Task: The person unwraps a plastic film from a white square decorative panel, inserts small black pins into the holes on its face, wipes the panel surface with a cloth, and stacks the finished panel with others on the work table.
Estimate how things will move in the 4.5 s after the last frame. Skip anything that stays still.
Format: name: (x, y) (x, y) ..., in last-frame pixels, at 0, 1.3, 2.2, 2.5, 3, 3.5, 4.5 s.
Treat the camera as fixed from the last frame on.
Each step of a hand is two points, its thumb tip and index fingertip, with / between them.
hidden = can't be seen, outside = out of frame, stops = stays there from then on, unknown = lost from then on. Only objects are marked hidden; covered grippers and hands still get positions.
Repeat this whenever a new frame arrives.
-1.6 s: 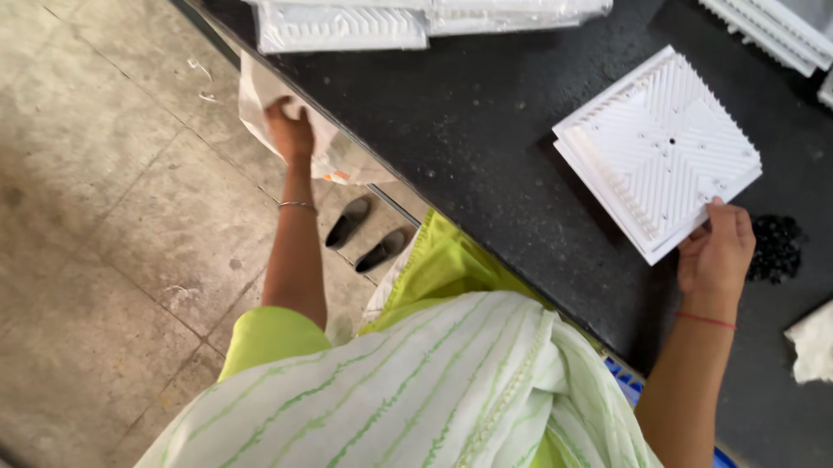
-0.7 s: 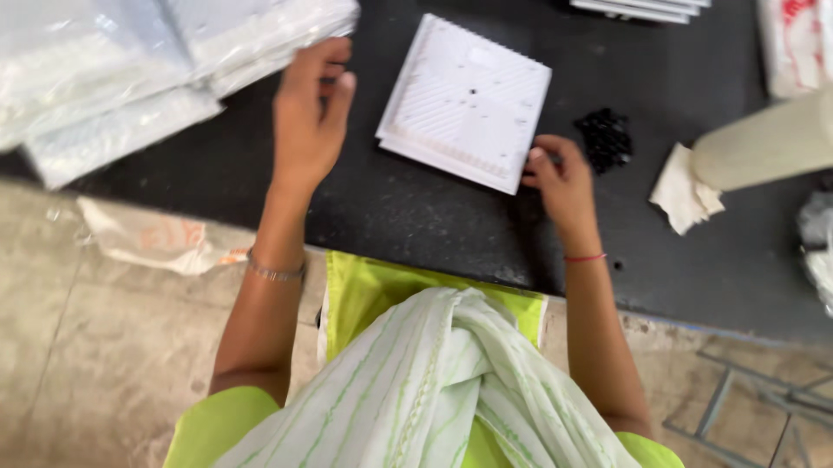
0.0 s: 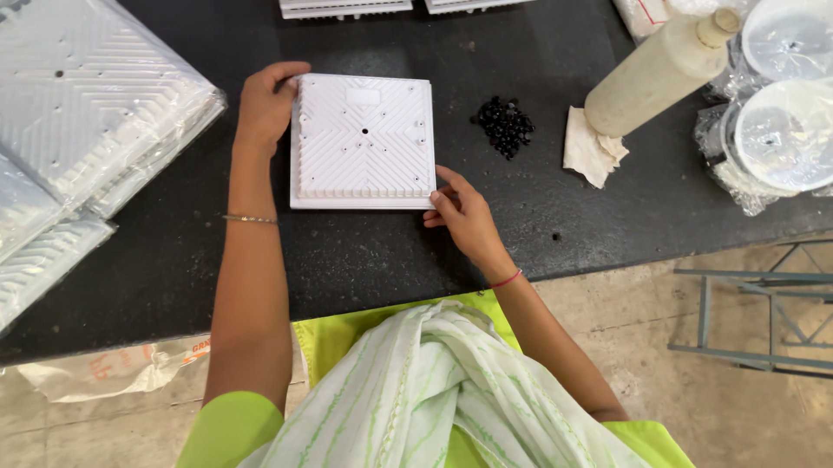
white square ribbed panel: (364, 135) (387, 165) (402, 162) (404, 165) (402, 166) (402, 166) (390, 168)
pile of small black pins: (504, 125) (501, 102) (506, 113) stops
small black pin: hidden hidden (511, 144) (511, 157) (512, 174) (513, 176) (380, 170)
left hand: (295, 80)/(306, 68) (302, 115)/(307, 106) (322, 105)/(324, 97) (321, 111)/(325, 103) (318, 113)/(321, 104) (316, 116)/(318, 104) (303, 120)/(305, 117)
right hand: (434, 195)/(434, 168) (480, 124)/(494, 84) (521, 148)/(521, 138) (517, 157)/(517, 150) (516, 179)/(517, 166) (516, 180)/(522, 171) (388, 174)/(379, 163)

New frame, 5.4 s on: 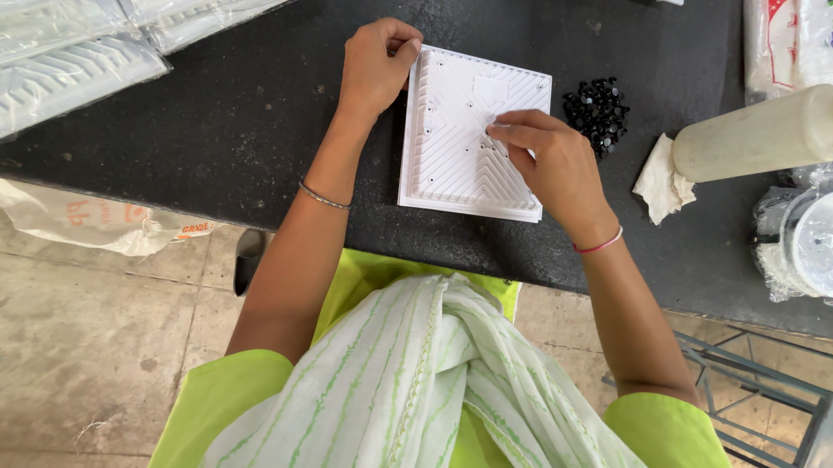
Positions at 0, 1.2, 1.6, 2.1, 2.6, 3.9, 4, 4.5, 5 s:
white square ribbed panel: (479, 131) (513, 145) (514, 148) (546, 92) (503, 134) (488, 51) (487, 51) (486, 57) outside
small black pin: (489, 131) (517, 143) (519, 146) (551, 94) (497, 138) (486, 51) (487, 52) (484, 62) outside
left hand: (416, 39)/(418, 37) (443, 64)/(454, 58) (454, 86)/(459, 73) outside (437, 65)/(459, 61) (411, 21)/outside (412, 23)/outside (408, 19)/(425, 7) outside
right hand: (509, 144)/(493, 132) (582, 180)/(568, 163) (579, 185)/(566, 170) (636, 155)/(651, 140) (620, 155)/(633, 130) (575, 174)/(576, 166) (573, 174)/(574, 165) (495, 157)/(482, 134) outside

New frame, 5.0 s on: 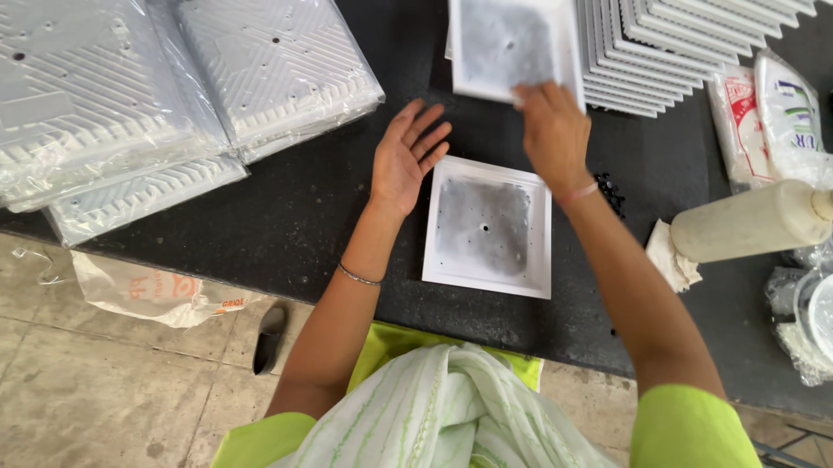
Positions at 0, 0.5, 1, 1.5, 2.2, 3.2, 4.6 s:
white square ribbed panel: (513, 42) outside (492, 23) hidden hidden hidden hidden
white square ribbed panel: (487, 227) (487, 227) (487, 227) (487, 227) (486, 227) (505, 220) (470, 215)
small black pin: (509, 43) outside hidden hidden hidden hidden hidden
left hand: (407, 115)/(421, 100) (404, 104)/(425, 95) (407, 101)/(427, 93) (394, 107)/(414, 103) (424, 201)/(444, 183) (441, 197)/(454, 182) (440, 152)/(429, 172)
right hand: (529, 106)/(517, 97) (519, 34)/(511, 24) (512, 42)/(510, 29) (519, 99)/(528, 81) (570, 259)/(575, 234) (592, 244)/(588, 230) (584, 223)/(583, 214)

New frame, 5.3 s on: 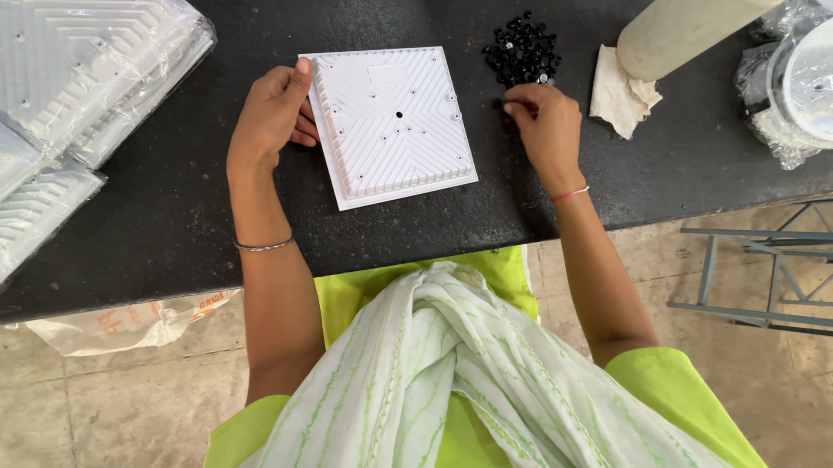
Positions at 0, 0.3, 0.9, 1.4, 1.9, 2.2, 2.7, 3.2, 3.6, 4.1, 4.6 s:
white square ribbed panel: (393, 122) (395, 122) (395, 120) (393, 119) (393, 118) (395, 115) (397, 116) (414, 103) (422, 99) outside outside
small black pin: (505, 103) (495, 103) (386, 117) (381, 118) (378, 122) (382, 119) (389, 115) (403, 115) (409, 125) outside outside
left hand: (306, 60)/(316, 89) (308, 60)/(317, 91) (314, 61)/(318, 94) (314, 61)/(315, 96) (313, 62)/(315, 97) (318, 58)/(319, 97) (338, 77)/(321, 93) (345, 85)/(331, 57) (349, 90)/(338, 47) (300, 42)/outside (284, 38)/(260, 14)
right hand: (507, 105)/(511, 95) (498, 105)/(504, 94) (404, 120)/(393, 105) (401, 121)/(391, 106) (404, 122)/(394, 111) (426, 125)/(397, 115) (445, 121)/(403, 108) (483, 106)/(476, 83) (492, 119)/(474, 98) outside outside

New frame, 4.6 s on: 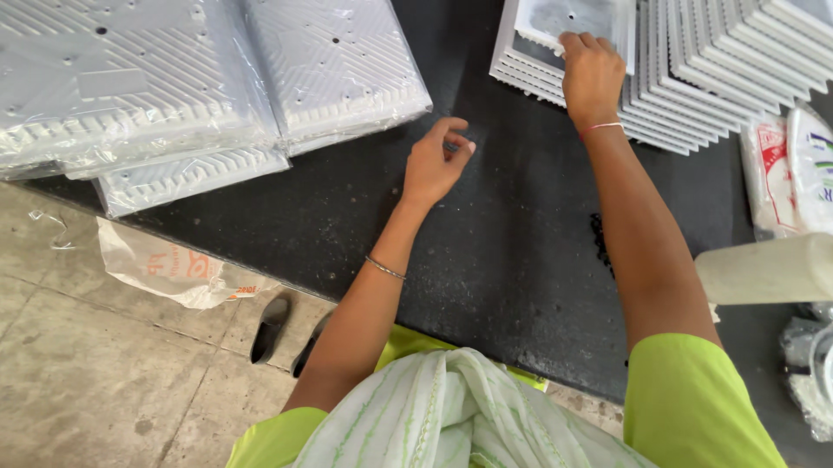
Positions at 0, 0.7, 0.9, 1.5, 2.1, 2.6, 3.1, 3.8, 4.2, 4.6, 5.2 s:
white square ribbed panel: (573, 18) (567, 35) (567, 51) stops
plastic-wrapped pack of white panels: (336, 49) (336, 49) (336, 49) (340, 50) (493, 144) (558, 240) (595, 267) (637, 299) (619, 275) (602, 278) (665, 362)
small black pin: (571, 16) (563, 31) (564, 34) (565, 46) hidden hidden hidden hidden hidden hidden hidden
left hand: (470, 146)/(463, 123) (478, 141)/(471, 136) (460, 129)/(459, 128) (412, 125)/(424, 124) (398, 116)/(448, 116) (501, 222)/(521, 170) (529, 270)/(553, 200) (558, 251)/(556, 246) (526, 227)/(521, 227) (476, 231)/(474, 230) (560, 309)/(554, 256)
right hand: (571, 54)/(564, 44) (550, 72)/(560, 58) (516, 59)/(529, 46) (406, 57)/(405, 66) (584, 147)/(557, 124) (624, 252)/(630, 234) (622, 271)/(633, 244) (630, 293)/(646, 268) (597, 294)/(613, 255) (625, 285)/(620, 261) (640, 274)/(690, 252)

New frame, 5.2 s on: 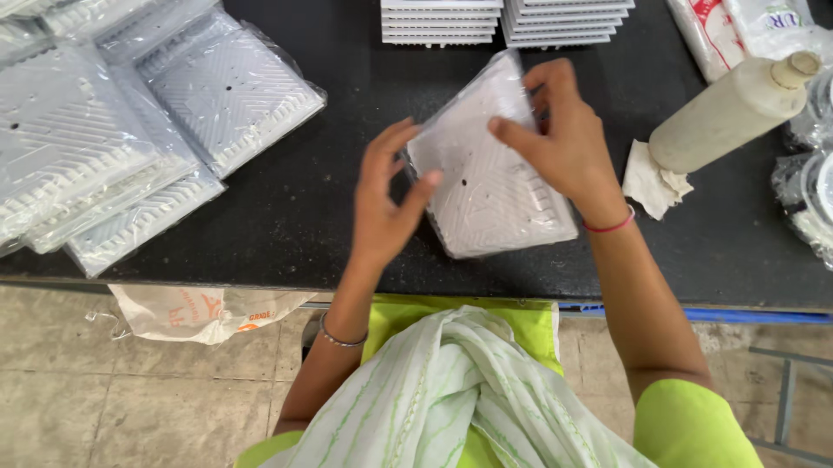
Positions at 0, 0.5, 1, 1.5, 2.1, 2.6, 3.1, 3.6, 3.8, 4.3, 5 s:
plastic-wrapped pack of white panels: (489, 169) (438, 154) (440, 150) (439, 145) (433, 149) (420, 151) (380, 189) (437, 153) (438, 150) (440, 168) (461, 152)
left hand: (435, 179)/(412, 135) (472, 179)/(430, 99) (469, 184)/(423, 97) (465, 183)/(435, 116) (455, 179)/(424, 107) (425, 150)/(397, 109) (359, 168)/(307, 130) (411, 219)/(372, 132) (410, 202)/(372, 128) (352, 174)/(371, 159) (436, 234)/(479, 232)
right hand: (498, 124)/(533, 86) (455, 120)/(451, 108) (454, 126)/(464, 113) (459, 142)/(443, 103) (460, 118)/(459, 115) (468, 111)/(464, 108) (443, 172)/(437, 172) (486, 134)/(503, 93) (491, 127)/(505, 86) (541, 112)/(495, 98) (504, 87)/(459, 96)

